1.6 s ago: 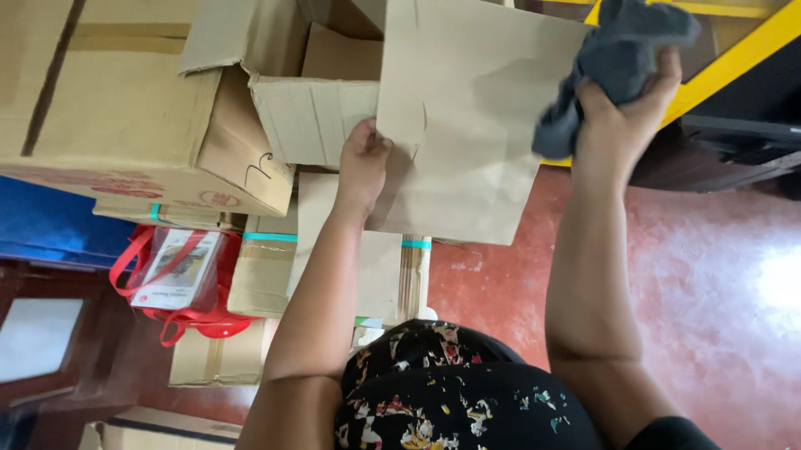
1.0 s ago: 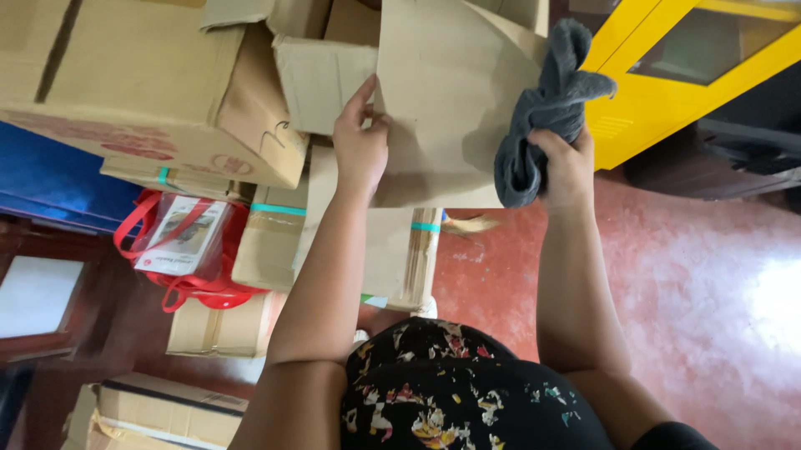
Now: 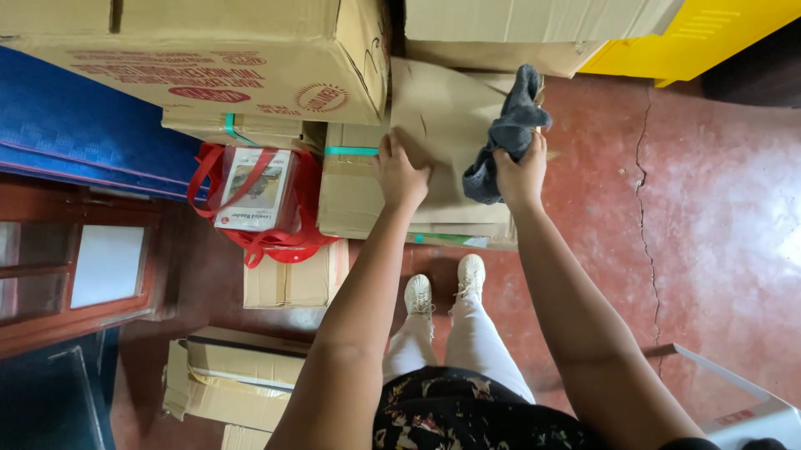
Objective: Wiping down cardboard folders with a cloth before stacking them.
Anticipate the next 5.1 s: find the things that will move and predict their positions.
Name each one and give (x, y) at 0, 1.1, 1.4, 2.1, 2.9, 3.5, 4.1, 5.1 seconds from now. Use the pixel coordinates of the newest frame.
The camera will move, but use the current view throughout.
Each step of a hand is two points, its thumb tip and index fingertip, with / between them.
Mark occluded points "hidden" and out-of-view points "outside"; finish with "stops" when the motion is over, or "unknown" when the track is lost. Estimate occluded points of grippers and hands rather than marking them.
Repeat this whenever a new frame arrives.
dark gray cloth: (508, 135) (452, 155) (464, 157) outside outside outside outside outside
brown cardboard folder: (453, 140) (449, 143) (472, 165) stops
left hand: (430, 165)/(391, 130) (409, 158)/(425, 114) (407, 152)/(435, 103) outside outside outside outside outside
right hand: (499, 153)/(521, 131) (459, 176)/(464, 145) (472, 176)/(479, 143) outside outside outside outside outside

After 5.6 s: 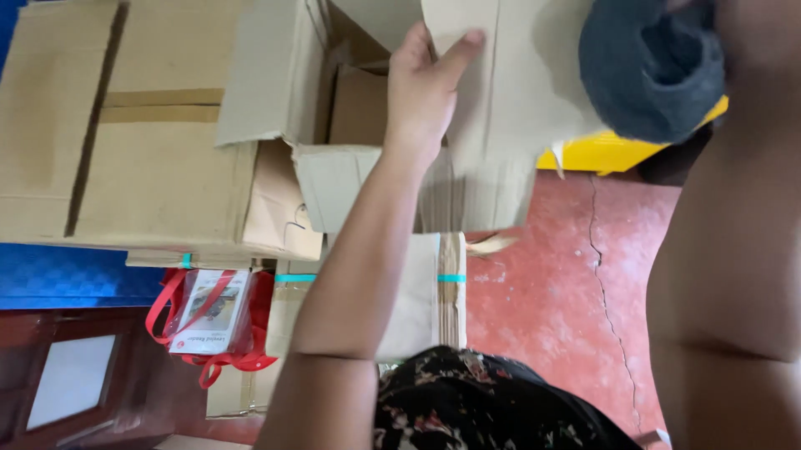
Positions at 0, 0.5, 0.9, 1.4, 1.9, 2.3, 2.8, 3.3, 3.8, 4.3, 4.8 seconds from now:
dark gray cloth: (537, 117) (642, 175) (577, 165) (559, 137) (524, 152) (593, 171) (674, 176) (635, 173) (717, 202) (722, 237) (465, 195)
brown cardboard folder: (519, 75) (541, 189) (524, 205) (534, 225) (528, 210) (533, 188) (542, 189) (560, 213) (650, 225) (608, 229) (529, 199)
left hand: (474, 30)/(454, 47) (464, 203)/(467, 202) (449, 218)/(449, 219) (467, 222)/(469, 225) (454, 211)/(448, 211) (479, 172)/(477, 156) (462, 158)/(466, 149) (504, 188)/(514, 175) (562, 214)/(574, 166) (508, 197)/(511, 178) (445, 209)/(452, 202)

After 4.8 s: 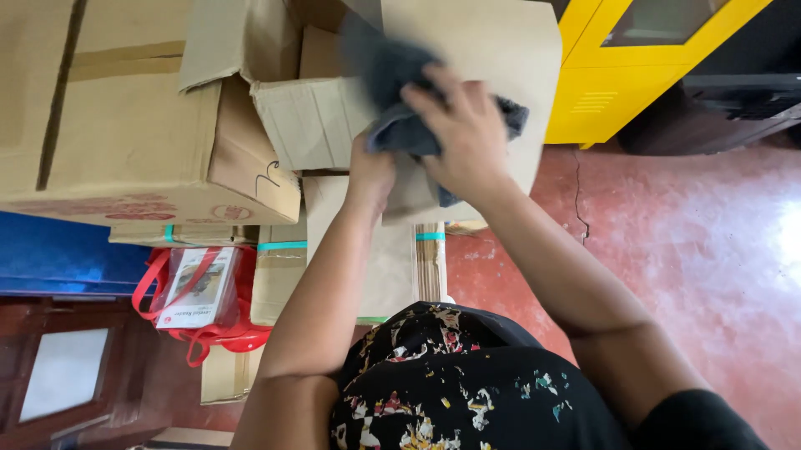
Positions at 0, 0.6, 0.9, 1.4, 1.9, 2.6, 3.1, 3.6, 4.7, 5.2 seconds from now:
dark gray cloth: (413, 106) (381, 133) (573, 76) (525, 81) (563, 66) (451, 123) (375, 186) (359, 233) (347, 217) (333, 17)
brown cardboard folder: (469, 100) (453, 78) (439, 85) (432, 74) (422, 97) (407, 122) (352, 170) (345, 229) (358, 245) (358, 245)
left hand: (403, 137)/(408, 127) (386, 113)/(382, 127) (374, 94)/(383, 91) (369, 88)/(376, 83) (358, 113)/(348, 97) (334, 145)/(304, 104) (296, 202)/(272, 165) (304, 239)/(308, 221) (301, 210)/(288, 161) (305, 29)/outside
right hand: (428, 134)/(420, 84) (411, 150)/(380, 106) (570, 82)/(593, 49) (527, 110)/(539, 74) (547, 59)/outside (462, 112)/(485, 97) (382, 190)/(400, 166) (363, 231)/(377, 210) (353, 225)/(350, 186) (349, 13)/outside

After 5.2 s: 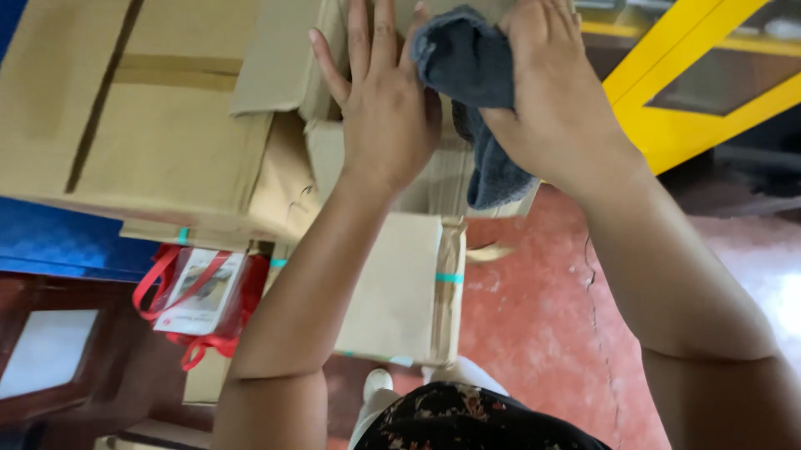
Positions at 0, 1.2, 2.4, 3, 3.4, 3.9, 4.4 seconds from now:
dark gray cloth: (476, 94) (464, 122) (482, 79) (666, 83) (692, 165) (539, 162) (461, 159)
brown cardboard folder: hidden (435, 131) (422, 54) (527, 51) (548, 147) (525, 159) (545, 153)
left hand: (422, 87)/(422, 10) (426, 91)/(431, 90) outside (485, 11)/outside (490, 166)/(491, 157) (454, 198)/(456, 196) (467, 186)/(470, 182)
right hand: (492, 92)/(502, 47) (450, 80)/(455, 82) (479, 63)/(461, 37) (699, 32)/(721, 13) (723, 145)/(767, 124) (547, 181)/(539, 149) (507, 170)/(482, 134)

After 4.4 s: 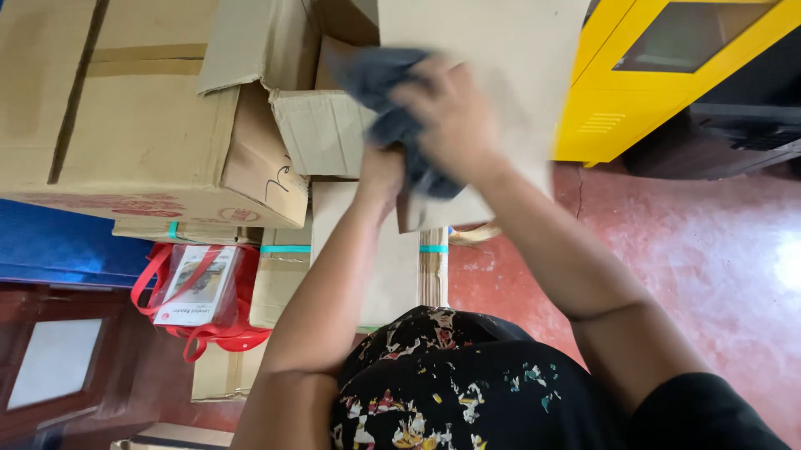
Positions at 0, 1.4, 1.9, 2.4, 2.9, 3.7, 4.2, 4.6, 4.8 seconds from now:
dark gray cloth: (394, 112) (523, 111) (705, 154) (538, 98) (563, 63) (408, 115) (549, 91) (543, 107) (657, 82)
brown cardboard folder: (482, 106) (494, 110) (553, 121) (473, 99) (463, 120) (484, 91) (444, 107) (436, 99) (448, 120)
left hand: (412, 144)/(415, 139) (493, 140)/(522, 84) (442, 73)/(441, 62) (418, 127)/(420, 130) (404, 141)/(392, 158) (411, 109)/(406, 119) (387, 101)/(382, 99) (379, 104)/(378, 111) (379, 110)/(379, 108)
right hand: (438, 119)/(408, 86) (501, 72)/(538, 13) (661, 73)/(663, 41) (549, 49)/(583, 8) (572, 37)/(595, 13) (439, 125)/(441, 73) (552, 102)/(583, 67) (546, 124)/(574, 91) (606, 76)/(631, 61)

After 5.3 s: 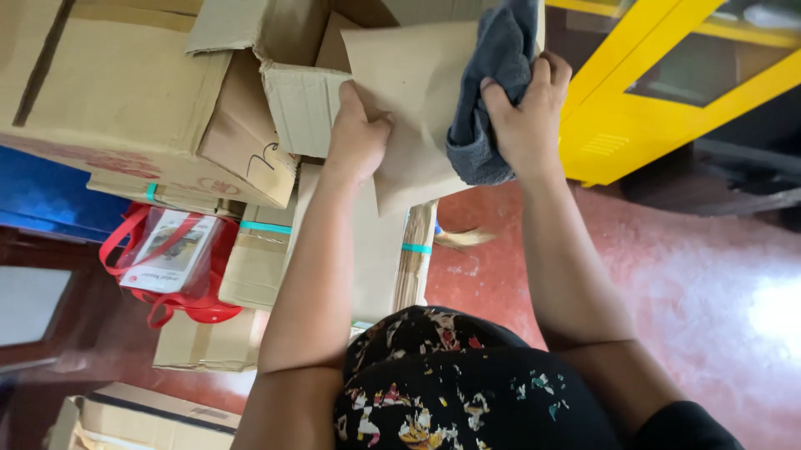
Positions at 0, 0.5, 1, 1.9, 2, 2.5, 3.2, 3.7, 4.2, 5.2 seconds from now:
dark gray cloth: (491, 94) (461, 123) (388, 200) (360, 235) (358, 234) (366, 237) (372, 215) (430, 87) (465, 62) (445, 98)
brown cardboard folder: (432, 115) (394, 131) (341, 169) (336, 223) (336, 220) (353, 230) stops
left hand: (384, 117)/(367, 95) (394, 118)/(339, 80) (338, 196)/(308, 154) (330, 243)/(319, 208) (332, 248)/(322, 213) (335, 254)/(327, 206) (326, 217)/(321, 176) (332, 92)/(333, 40) (397, 55)/(398, 25) (400, 47)/(409, 42)
right hand: (488, 84)/(524, 68) (455, 120)/(484, 98) (380, 205)/(407, 197) (354, 254)/(371, 223) (347, 254)/(362, 212) (360, 255)/(364, 225) (370, 241)/(374, 205) (437, 104)/(437, 63) (451, 42)/(438, 26) (429, 77)/(427, 64)

